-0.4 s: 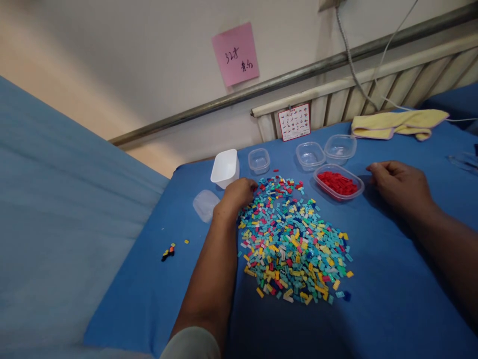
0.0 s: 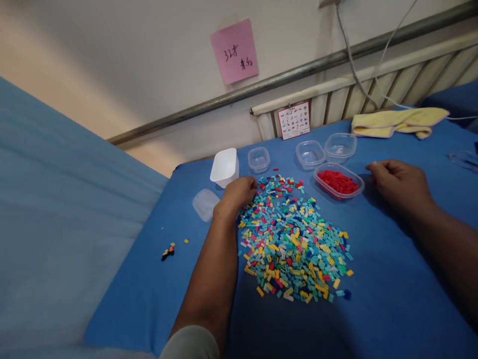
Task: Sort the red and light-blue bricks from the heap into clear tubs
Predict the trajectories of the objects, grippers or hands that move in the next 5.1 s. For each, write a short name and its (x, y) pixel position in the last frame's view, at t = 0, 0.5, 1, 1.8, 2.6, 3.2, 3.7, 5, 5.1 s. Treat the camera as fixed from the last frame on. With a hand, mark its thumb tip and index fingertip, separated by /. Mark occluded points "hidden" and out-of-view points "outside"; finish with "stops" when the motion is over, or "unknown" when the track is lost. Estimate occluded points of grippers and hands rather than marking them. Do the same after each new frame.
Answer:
small red brick: (255, 186) (255, 175) hidden hidden hidden hidden hidden hidden hidden
left hand: (253, 192)/(257, 189) (255, 179)/(259, 175) (299, 173)/(301, 158) (260, 187)/(265, 185) (260, 187)/(266, 184) (259, 188)/(264, 186) (258, 189)/(263, 191) (253, 187)/(255, 184) (255, 186)/(258, 185)

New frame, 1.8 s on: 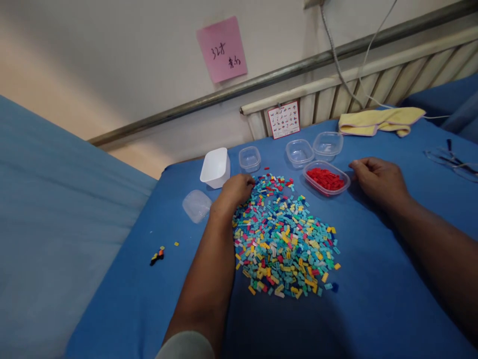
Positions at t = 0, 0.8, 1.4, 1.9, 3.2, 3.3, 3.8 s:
left hand: (251, 187)/(256, 186) (251, 188)/(258, 185) (250, 188)/(255, 186) (249, 190)/(254, 191) (245, 187)/(246, 185) stops

